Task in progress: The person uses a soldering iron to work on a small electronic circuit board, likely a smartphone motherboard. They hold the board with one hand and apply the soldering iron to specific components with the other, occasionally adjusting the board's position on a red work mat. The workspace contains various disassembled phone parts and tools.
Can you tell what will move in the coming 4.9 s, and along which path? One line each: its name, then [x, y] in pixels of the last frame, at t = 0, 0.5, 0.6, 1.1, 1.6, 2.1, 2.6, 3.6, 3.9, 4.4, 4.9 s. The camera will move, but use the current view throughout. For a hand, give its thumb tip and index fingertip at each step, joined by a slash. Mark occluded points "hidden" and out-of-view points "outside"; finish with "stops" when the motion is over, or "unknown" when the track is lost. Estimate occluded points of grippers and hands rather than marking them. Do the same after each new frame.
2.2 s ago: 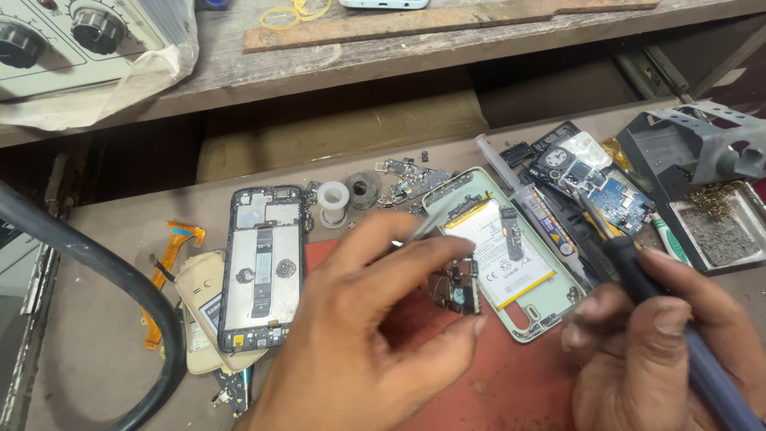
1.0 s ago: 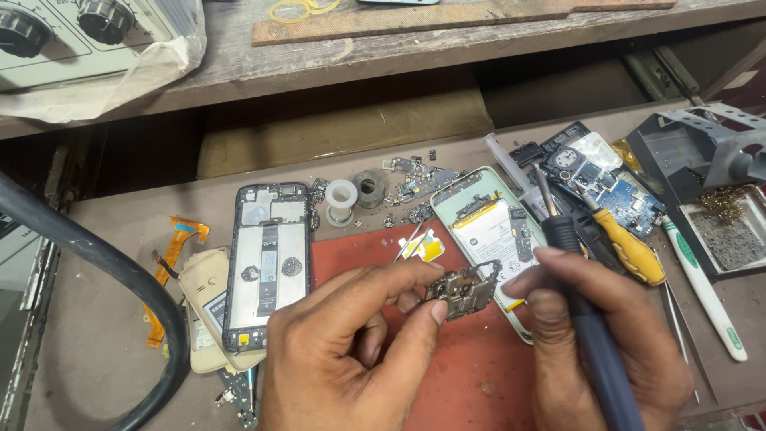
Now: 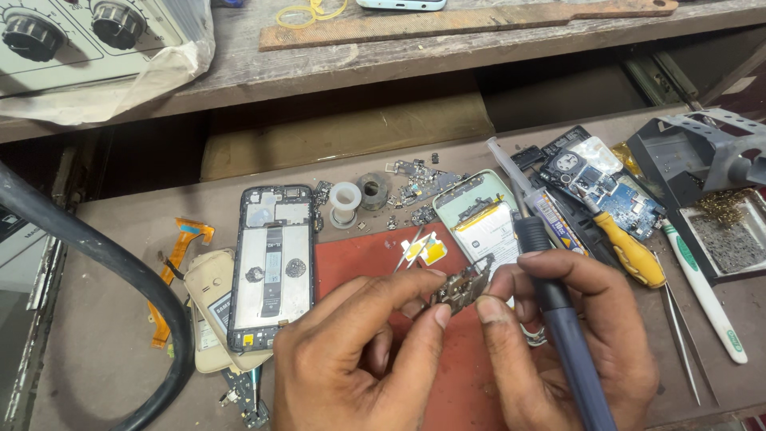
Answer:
small phone motherboard: [463, 289] [471, 291] [472, 291] [471, 294] [473, 294] [466, 296] [465, 289] [461, 291] [459, 293] [437, 289] [443, 287]
blue-handled soldering iron: [559, 314] [560, 318] [556, 316] [554, 318] [561, 325] [571, 341] [548, 340] [563, 330] [562, 326] [537, 304] [550, 302]
curved metal tweezers: [413, 250] [428, 270] [428, 270] [419, 263] [413, 251] [395, 240] [400, 247] [399, 241] [395, 238] [386, 241] [378, 238]
left hand: [434, 315]/[434, 277] [454, 326]/[452, 300] [453, 323]/[452, 300] [446, 320]/[443, 288] [439, 312]/[432, 279] [426, 302]/[421, 265] [429, 307]/[429, 279] [428, 298]/[423, 290] [420, 297]/[415, 291] [403, 290]/[399, 280] [389, 287]/[390, 260]
right hand: [488, 302]/[533, 258] [485, 301]/[534, 262] [481, 297]/[530, 258] [488, 303]/[535, 260] [496, 307]/[547, 267] [501, 323]/[559, 289] [481, 310]/[529, 292] [479, 305]/[548, 277] [496, 298]/[541, 279] [489, 296]/[512, 264] [500, 296]/[523, 261]

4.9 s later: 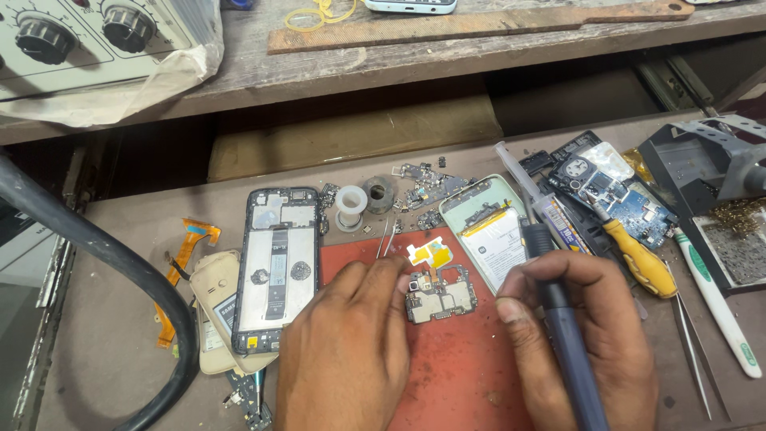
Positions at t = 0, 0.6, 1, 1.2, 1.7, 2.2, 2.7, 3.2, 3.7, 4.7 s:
blue-handled soldering iron: [559, 311] [611, 329] [612, 328] [603, 328] [526, 340] [502, 346] [501, 346] [526, 336] [564, 327] [559, 327]
curved metal tweezers: [385, 243] [417, 245] [456, 284] [447, 285] [423, 291] [373, 276] [339, 280] [422, 301] [428, 294] [411, 305]
left hand: [395, 293]/[397, 265] [385, 283]/[408, 237] [443, 291]/[462, 263] [425, 291]/[440, 272] [403, 303]/[418, 281] [352, 291]/[368, 261] [305, 293]/[331, 266] [394, 305]/[414, 283] [406, 303]/[421, 276] [395, 317]/[405, 288]
right hand: [507, 304]/[531, 269] [590, 311]/[582, 269] [591, 308]/[587, 275] [578, 306]/[578, 274] [475, 324]/[480, 285] [465, 337]/[465, 292] [463, 336]/[463, 290] [485, 316]/[489, 276] [521, 310]/[529, 271] [521, 309]/[545, 263]

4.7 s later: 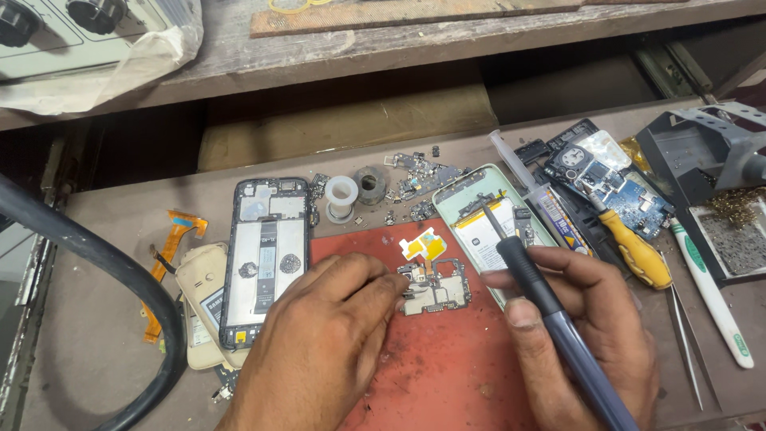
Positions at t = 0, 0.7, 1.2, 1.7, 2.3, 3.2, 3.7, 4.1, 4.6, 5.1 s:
blue-handled soldering iron: [554, 318] [551, 342] [539, 341] [536, 343] [540, 341] [552, 341] [547, 340] stops
curved metal tweezers: [405, 297] [402, 296] [399, 293] [401, 292] [401, 291] [396, 290] [356, 259] [328, 243] [306, 259] [327, 227]
left hand: [388, 310]/[398, 280] [382, 309]/[391, 280] [378, 309]/[388, 281] [377, 309]/[386, 281] [376, 308]/[387, 277] [374, 307]/[383, 275] [334, 283]/[342, 256] [307, 271]/[322, 223] [277, 296]/[291, 230] [286, 276]/[306, 219]
right hand: [516, 301]/[541, 254] [488, 332]/[495, 294] [479, 329]/[484, 294] [478, 333]/[483, 293] [480, 331]/[485, 293] [489, 325]/[494, 292] stops

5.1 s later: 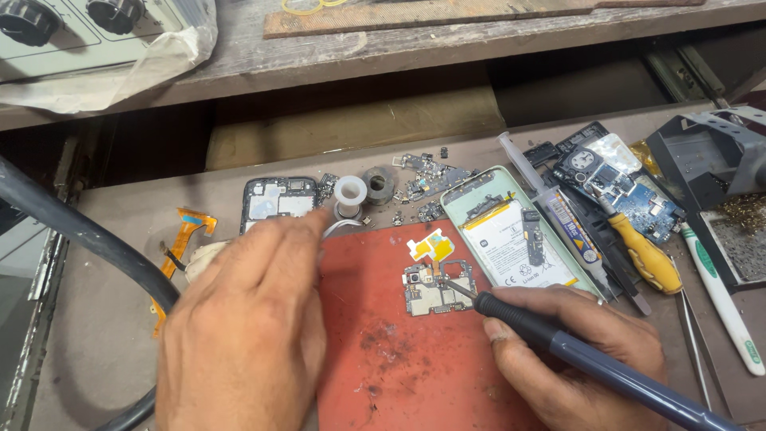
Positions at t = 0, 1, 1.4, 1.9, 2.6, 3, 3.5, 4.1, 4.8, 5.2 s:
curved metal tweezers: [339, 226] [413, 297] stops
left hand: [298, 275]/[319, 219] [391, 322]/[408, 298] stops

